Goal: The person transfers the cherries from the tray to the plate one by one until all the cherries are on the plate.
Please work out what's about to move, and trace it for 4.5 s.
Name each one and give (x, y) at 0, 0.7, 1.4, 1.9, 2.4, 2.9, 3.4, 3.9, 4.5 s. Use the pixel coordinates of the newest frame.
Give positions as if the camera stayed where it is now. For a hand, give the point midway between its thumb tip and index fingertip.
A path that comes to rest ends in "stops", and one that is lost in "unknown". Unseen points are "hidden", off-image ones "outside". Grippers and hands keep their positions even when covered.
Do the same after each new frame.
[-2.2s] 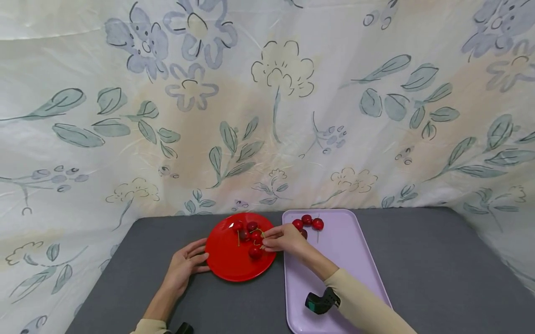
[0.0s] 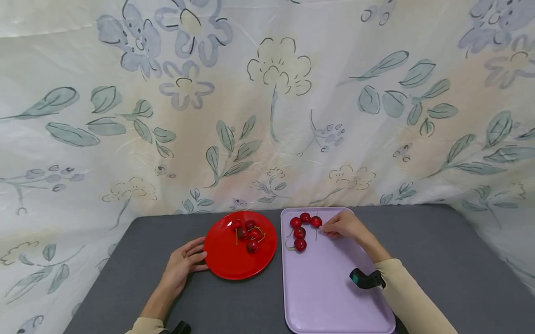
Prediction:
red cherry: (316, 222) (323, 216) (319, 220) (298, 216) (274, 230) (257, 252) stops
right hand: (324, 232) (325, 230) (327, 224) (311, 218) (288, 231) (267, 248) (265, 246) (281, 228) (322, 213)

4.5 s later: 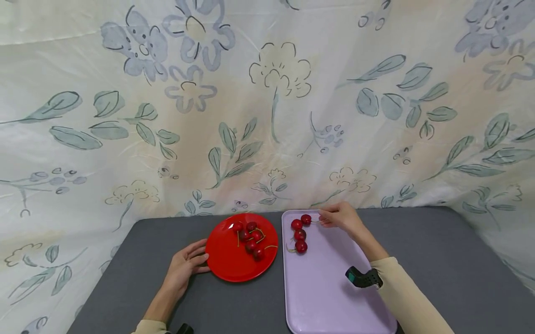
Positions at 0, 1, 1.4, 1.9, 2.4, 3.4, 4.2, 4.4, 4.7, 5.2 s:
red cherry: (306, 220) (306, 220) (307, 219) (309, 215) (289, 221) (264, 239) stops
right hand: (322, 214) (320, 220) (321, 221) (324, 217) (305, 219) (278, 236) (292, 226) (294, 230) (297, 239) (299, 243)

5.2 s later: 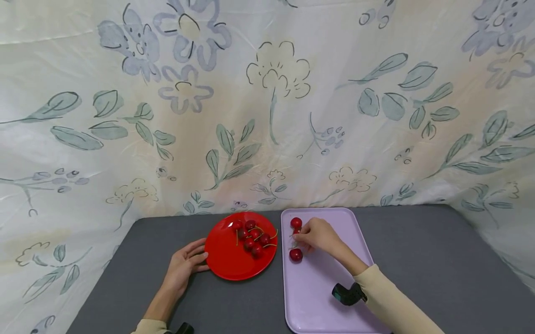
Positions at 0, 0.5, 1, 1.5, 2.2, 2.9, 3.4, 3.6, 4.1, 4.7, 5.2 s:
red cherry: (296, 254) (297, 255) (298, 255) (299, 257) (314, 261) (321, 259) (326, 262) (321, 259) (318, 258) (317, 255) (293, 237)
right hand: (298, 243) (303, 247) (297, 249) (300, 253) (309, 254) (319, 250) (329, 255) (329, 257) (329, 256) (328, 254) (308, 239)

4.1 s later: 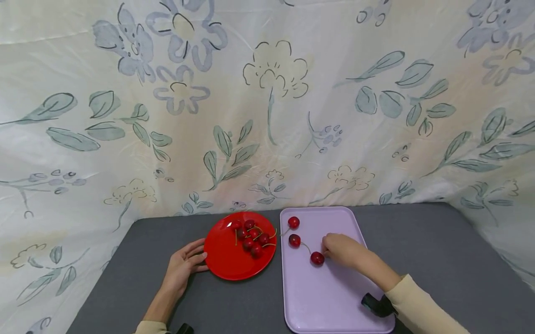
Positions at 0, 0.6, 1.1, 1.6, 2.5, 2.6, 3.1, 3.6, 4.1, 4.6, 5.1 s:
red cherry: (317, 258) (315, 254) (291, 237) (268, 222) (264, 232) stops
red cherry: (294, 240) (294, 240) (294, 240) (294, 240) (294, 240) (294, 240) (294, 240) (294, 240) (295, 246) (297, 243) (282, 229)
right hand: (327, 255) (327, 253) (306, 238) (282, 224) (275, 225) (280, 222) (302, 230) (309, 251) (304, 248) (306, 245) (292, 234)

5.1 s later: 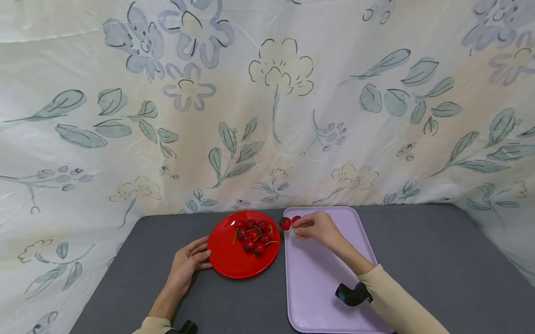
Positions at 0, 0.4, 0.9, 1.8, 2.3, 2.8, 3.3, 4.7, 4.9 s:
red cherry: (285, 224) (268, 230) (250, 236) (234, 247) (227, 253) stops
right hand: (295, 231) (276, 237) (252, 246) (239, 251) (265, 230) (295, 228) (291, 235) (286, 245) (287, 246)

